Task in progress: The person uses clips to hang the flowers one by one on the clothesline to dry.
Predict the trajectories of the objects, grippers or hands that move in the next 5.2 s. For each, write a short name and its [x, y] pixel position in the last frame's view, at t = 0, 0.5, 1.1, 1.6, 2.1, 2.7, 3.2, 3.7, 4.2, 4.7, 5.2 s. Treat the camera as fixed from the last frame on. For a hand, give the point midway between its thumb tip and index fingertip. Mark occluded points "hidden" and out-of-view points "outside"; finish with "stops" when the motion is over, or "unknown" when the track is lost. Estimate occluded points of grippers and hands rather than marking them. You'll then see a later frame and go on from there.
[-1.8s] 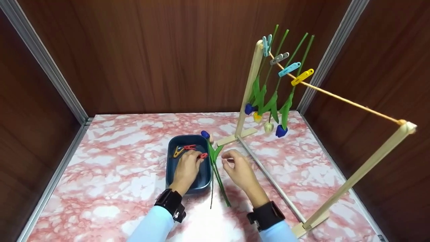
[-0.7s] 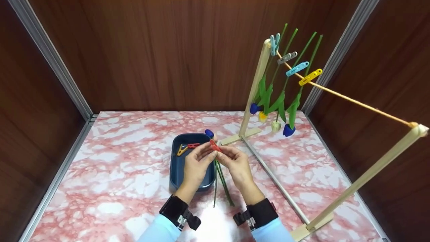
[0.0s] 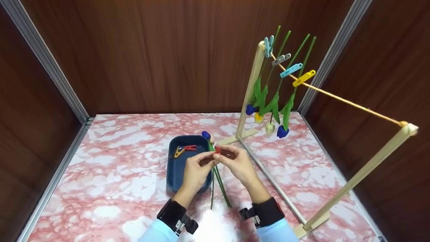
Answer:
red clothespin: [218, 150] [219, 148] [221, 146] [231, 148] [235, 152] [237, 158] [242, 153] [244, 149] [252, 141] [265, 127] [302, 90]
pale pink tulip: [218, 173] [218, 173] [218, 173] [218, 173] [218, 169] [219, 169] [223, 156] [219, 136] [222, 125] [236, 113] [276, 103]
left hand: [221, 154] [222, 152] [224, 150] [227, 162] [229, 163] [230, 166] [228, 154] [225, 136] [226, 120] [240, 110] [278, 104]
right hand: [219, 149] [221, 147] [223, 144] [235, 139] [239, 144] [243, 150] [248, 144] [250, 141] [259, 134] [274, 119] [314, 79]

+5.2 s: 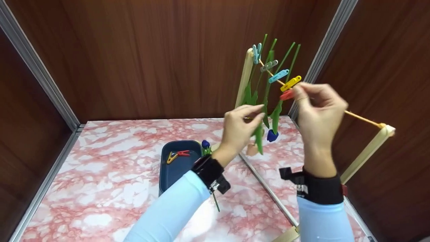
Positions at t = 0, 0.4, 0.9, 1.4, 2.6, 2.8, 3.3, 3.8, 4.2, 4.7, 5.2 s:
red clothespin: [288, 95] [307, 81] [314, 79] [308, 87] [300, 96] [300, 96] [304, 92] stops
orange clothespin: [172, 157] [172, 157] [172, 157] [172, 157] [172, 157] [172, 157] [172, 157] hidden hidden hidden [183, 161]
pale pink tulip: [264, 108] [290, 100] [298, 98] [300, 100] [295, 103] stops
left hand: [267, 108] [290, 102] [301, 99] [302, 102] [291, 109] [280, 118] [251, 121] [205, 136] [187, 155] [183, 158] [185, 160]
right hand: [299, 84] [320, 67] [327, 63] [317, 70] [308, 83] [307, 81] [308, 71] [245, 130] [230, 152] [227, 162] [230, 163]

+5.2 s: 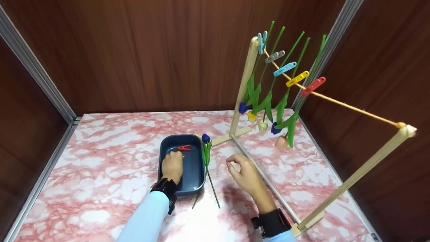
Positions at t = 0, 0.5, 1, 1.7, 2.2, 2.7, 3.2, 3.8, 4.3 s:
orange clothespin: [183, 157] [182, 161] [183, 154] [202, 149] [211, 148] [210, 150] [211, 153] [224, 154] [233, 158]
left hand: [185, 155] [184, 159] [187, 150] [206, 147] [213, 152] [212, 153] [214, 155] [215, 155] [218, 167]
right hand: [231, 160] [232, 162] [230, 161] [213, 150] [214, 144] [212, 148] [213, 148] [226, 143] [237, 147]

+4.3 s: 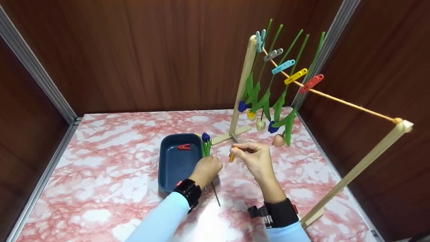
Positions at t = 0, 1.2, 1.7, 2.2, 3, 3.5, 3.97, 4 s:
orange clothespin: [232, 155] [238, 155] [242, 151] [255, 141] [301, 106] [327, 86] [338, 80] [337, 80]
blue tulip: [207, 165] [214, 166] [218, 149] [223, 132] [280, 121] [299, 112] [311, 105] [312, 105]
left hand: [218, 165] [222, 163] [221, 147] [228, 126] [280, 119] [300, 111] [312, 105] [313, 105]
right hand: [236, 145] [242, 145] [247, 141] [264, 131] [316, 94] [348, 70] [355, 63] [355, 63]

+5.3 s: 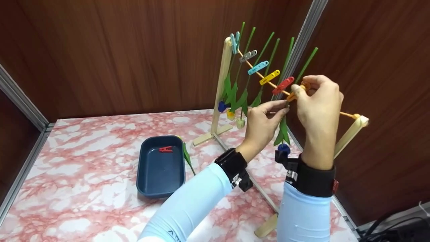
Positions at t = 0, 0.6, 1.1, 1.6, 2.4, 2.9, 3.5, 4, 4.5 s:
red clothespin: [165, 149] [165, 149] [165, 149] [165, 149] [170, 148] [173, 160] [172, 149] [185, 146] [191, 145]
left hand: [291, 103] [289, 104] [273, 111] [205, 125] [174, 149] [172, 156] [175, 148] [188, 146] [194, 148]
right hand: [303, 79] [305, 77] [309, 90] [245, 122] [208, 154] [217, 155] [214, 152] [201, 142] [191, 141]

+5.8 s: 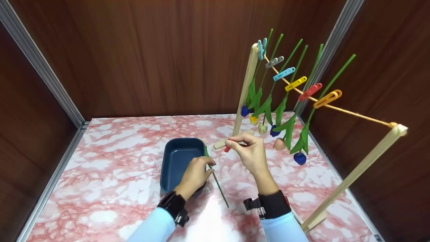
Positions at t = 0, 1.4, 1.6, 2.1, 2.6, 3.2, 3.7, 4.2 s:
red clothespin: [228, 147] [242, 156] [256, 147] [294, 122] [340, 93] [355, 99] [347, 103] [342, 111]
yellow tulip: [212, 172] [221, 171] [227, 161] [241, 135] [293, 123] [331, 125] stops
left hand: [219, 165] [226, 168] [228, 159] [246, 135] [297, 125] [334, 125] [336, 122] [338, 122]
right hand: [231, 139] [248, 147] [262, 138] [305, 111] [355, 75] [367, 78] [358, 84] [350, 90]

